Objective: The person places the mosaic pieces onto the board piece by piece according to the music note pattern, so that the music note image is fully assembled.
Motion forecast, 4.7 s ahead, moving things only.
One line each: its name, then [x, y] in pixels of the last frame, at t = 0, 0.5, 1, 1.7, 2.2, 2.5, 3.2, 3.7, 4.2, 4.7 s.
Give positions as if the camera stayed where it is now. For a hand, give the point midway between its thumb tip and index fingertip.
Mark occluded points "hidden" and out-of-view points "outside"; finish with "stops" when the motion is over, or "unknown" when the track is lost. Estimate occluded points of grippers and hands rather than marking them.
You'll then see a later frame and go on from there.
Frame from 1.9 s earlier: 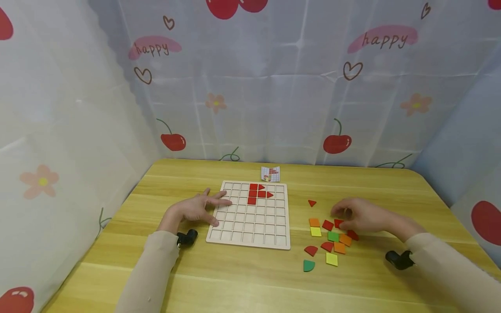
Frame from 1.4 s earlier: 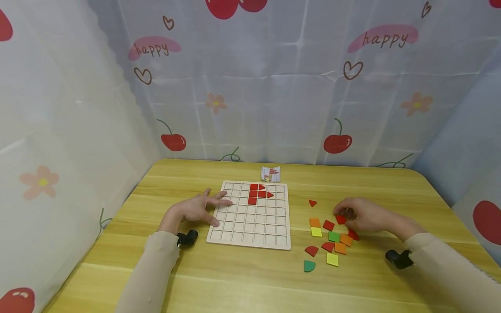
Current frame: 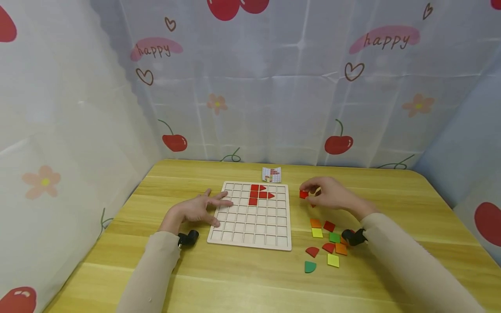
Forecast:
red square tile: [304, 194] [276, 197] [265, 202] stops
right hand: [305, 196] [278, 199] [267, 203] [266, 199] [292, 201] [304, 206] [331, 225] [334, 222] [335, 218] [335, 218]

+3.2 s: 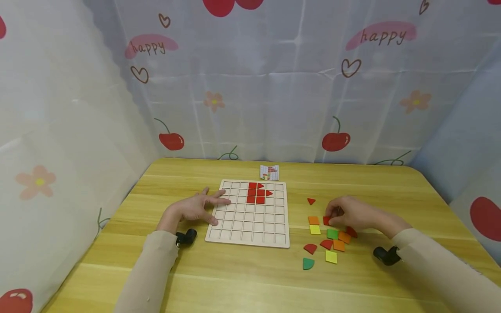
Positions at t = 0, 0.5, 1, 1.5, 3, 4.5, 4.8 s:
red square tile: [327, 221] [329, 218] [329, 215] [329, 213] [282, 194] [270, 201] [270, 202]
right hand: [329, 222] [331, 219] [333, 215] [332, 215] [288, 195] [276, 200] [286, 195]

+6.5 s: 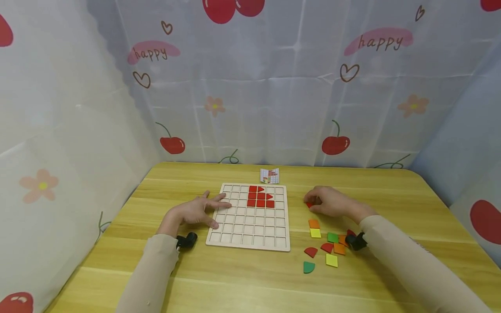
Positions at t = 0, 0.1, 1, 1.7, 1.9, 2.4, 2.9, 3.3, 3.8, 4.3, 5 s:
red triangle tile: [310, 204] [310, 204] [311, 204] [302, 196] [297, 194] [284, 199] [280, 202] stops
right hand: [309, 206] [309, 206] [310, 206] [303, 198] [296, 197] [284, 203] [280, 205] [277, 205] [286, 201] [309, 205] [317, 224]

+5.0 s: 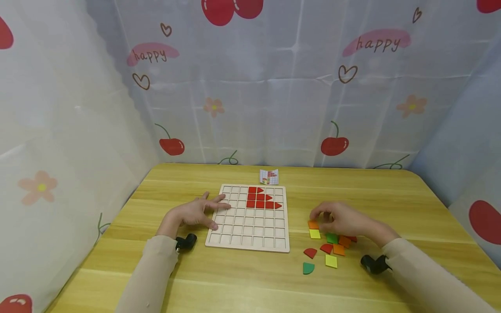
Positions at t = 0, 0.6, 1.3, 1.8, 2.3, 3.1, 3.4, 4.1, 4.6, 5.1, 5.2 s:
orange square tile: [313, 225] [314, 226] [317, 225] [310, 216] [288, 209] [259, 207] [253, 210] [249, 213] stops
right hand: [316, 224] [317, 227] [319, 227] [312, 218] [290, 212] [261, 210] [255, 212] [252, 214] [253, 213] [268, 210] [273, 212]

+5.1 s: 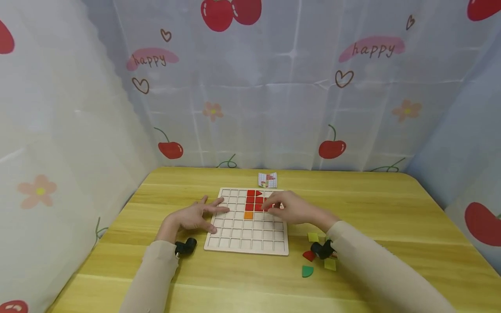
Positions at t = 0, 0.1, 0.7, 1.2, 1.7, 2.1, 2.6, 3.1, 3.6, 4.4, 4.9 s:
green square tile: [330, 241] [330, 241] [330, 241] [330, 241] [330, 241] [330, 238] [330, 236] [327, 233] [320, 223] [287, 212] [268, 209]
right hand: [267, 212] [272, 215] [298, 219] [314, 225] [324, 237] [330, 235] [331, 237] [330, 234] [322, 224] [289, 214] [270, 213]

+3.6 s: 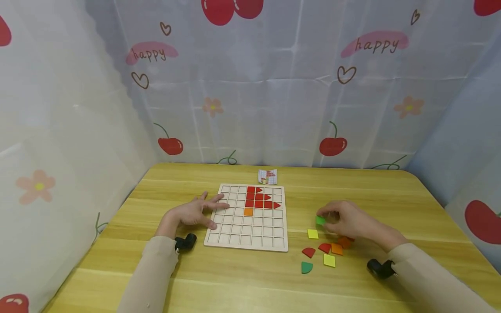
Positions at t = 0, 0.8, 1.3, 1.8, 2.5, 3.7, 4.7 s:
green square tile: [320, 221] [287, 209] [268, 206] [251, 215] [247, 220] stops
right hand: [322, 222] [289, 211] [270, 210] [253, 218] [250, 221] [295, 222] [334, 236]

